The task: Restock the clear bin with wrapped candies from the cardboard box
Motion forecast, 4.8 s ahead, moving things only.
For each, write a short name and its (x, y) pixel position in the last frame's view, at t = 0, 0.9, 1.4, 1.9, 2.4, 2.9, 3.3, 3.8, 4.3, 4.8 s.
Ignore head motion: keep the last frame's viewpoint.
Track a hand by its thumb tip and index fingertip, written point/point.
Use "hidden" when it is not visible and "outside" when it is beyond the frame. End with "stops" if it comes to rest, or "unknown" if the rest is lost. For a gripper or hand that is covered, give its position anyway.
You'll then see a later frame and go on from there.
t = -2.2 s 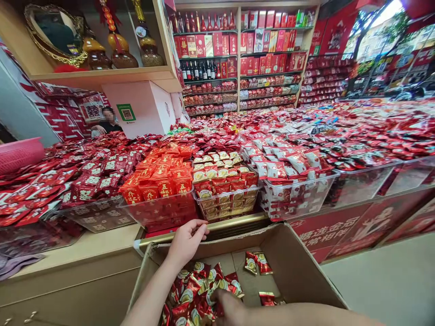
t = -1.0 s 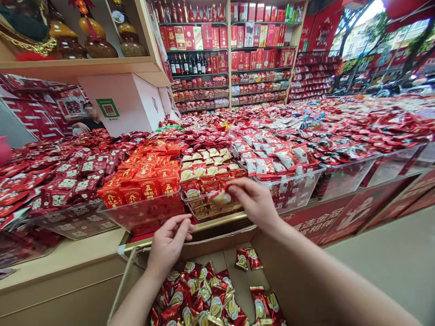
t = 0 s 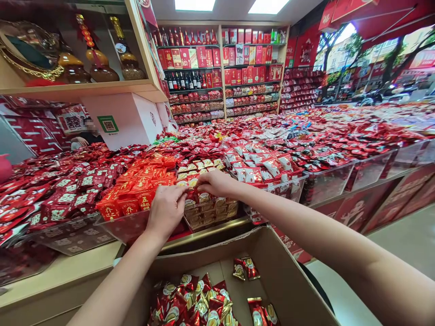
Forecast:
red and gold wrapped candy: (193, 184) (203, 195) stops
red and gold wrapped candy: hidden hidden hidden (209, 285) (211, 271) (214, 262) (206, 256) (212, 276) (217, 180) (217, 189)
right hand: (200, 189)/(197, 188) (209, 272)/(211, 270) unknown

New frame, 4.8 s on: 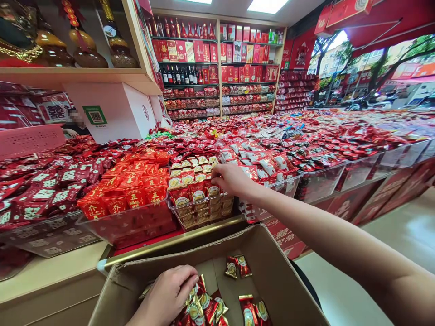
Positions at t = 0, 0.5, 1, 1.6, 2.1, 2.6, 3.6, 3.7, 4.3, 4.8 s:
red and gold wrapped candy: hidden hidden hidden hidden hidden (198, 283) (207, 264) (210, 273) (204, 272) (215, 269)
left hand: (197, 276)/(201, 283) (197, 281)/(201, 288) (198, 285)/(203, 292) (196, 287)/(201, 290) (195, 285)/(199, 289) (194, 281)/(194, 262) (202, 267)/(205, 254) (203, 272)/(207, 259) (206, 276)/(199, 245) (208, 281)/(202, 245)
right hand: (214, 182)/(214, 181) (208, 182)/(206, 177) (196, 183)/(194, 184) (209, 297)/(211, 295) (205, 309)/(199, 302) (203, 310)/(199, 289) (214, 261)/(211, 246) (212, 268)/(209, 261) (209, 279)/(203, 260) (222, 254)/(220, 259)

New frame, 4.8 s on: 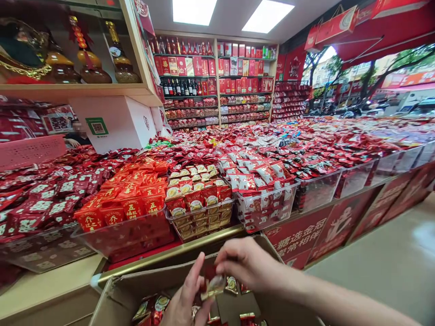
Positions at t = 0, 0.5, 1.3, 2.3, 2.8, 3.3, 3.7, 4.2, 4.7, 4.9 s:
red and gold wrapped candy: (213, 283) (229, 191) (227, 189) (225, 175) (199, 269) (205, 282) (229, 199) (228, 189) (220, 185) (220, 184)
left hand: (207, 297)/(200, 257) (199, 289)/(200, 256) (203, 297)/(210, 268) (204, 293)/(212, 280) (202, 283)/(196, 250) (204, 303)/(206, 265) (203, 232)/(212, 219) (211, 191)/(215, 184) (218, 194)/(216, 183) (224, 193)/(221, 178)
right hand: (220, 267)/(218, 272) (232, 188)/(229, 188) (228, 189)/(229, 188) (229, 177)/(231, 179) (206, 260)/(214, 263) (206, 273)/(211, 268) (237, 200)/(236, 198) (233, 192)/(230, 189) (228, 186)/(225, 184) (229, 184)/(225, 184)

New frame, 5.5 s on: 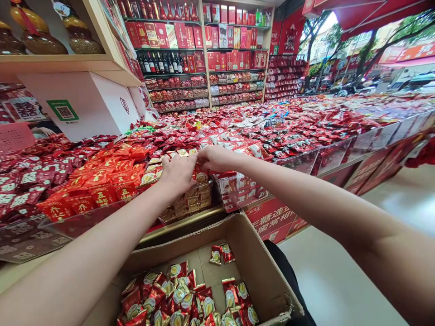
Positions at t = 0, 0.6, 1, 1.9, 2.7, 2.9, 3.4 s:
red and gold wrapped candy: (199, 168) (192, 167) (193, 173) (198, 177) stops
left hand: (197, 180)/(196, 161) (193, 180)/(199, 160) (189, 177)/(188, 180) (173, 178)/(171, 180) (172, 259)/(180, 255) (177, 277)/(184, 278) (180, 285)/(185, 264)
right hand: (206, 168)/(202, 167) (204, 173)/(199, 170) (204, 174)/(199, 171) (192, 175)/(191, 168) (183, 277)/(188, 269) unknown

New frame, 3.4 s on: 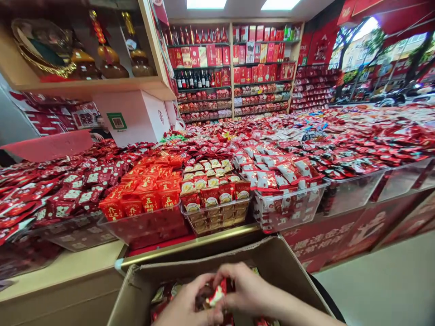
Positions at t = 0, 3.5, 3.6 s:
left hand: (223, 307)/(225, 281) (177, 243)/(181, 241) (178, 238)/(180, 236)

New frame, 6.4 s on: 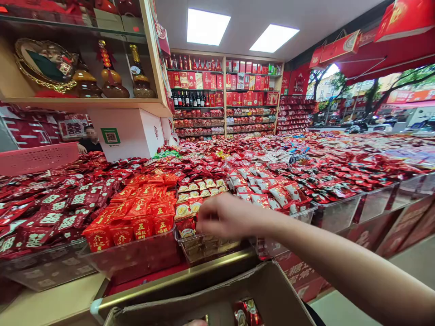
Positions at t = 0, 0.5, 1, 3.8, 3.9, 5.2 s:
red and gold wrapped candy: hidden hidden (211, 325) (219, 196) (218, 197) (219, 201)

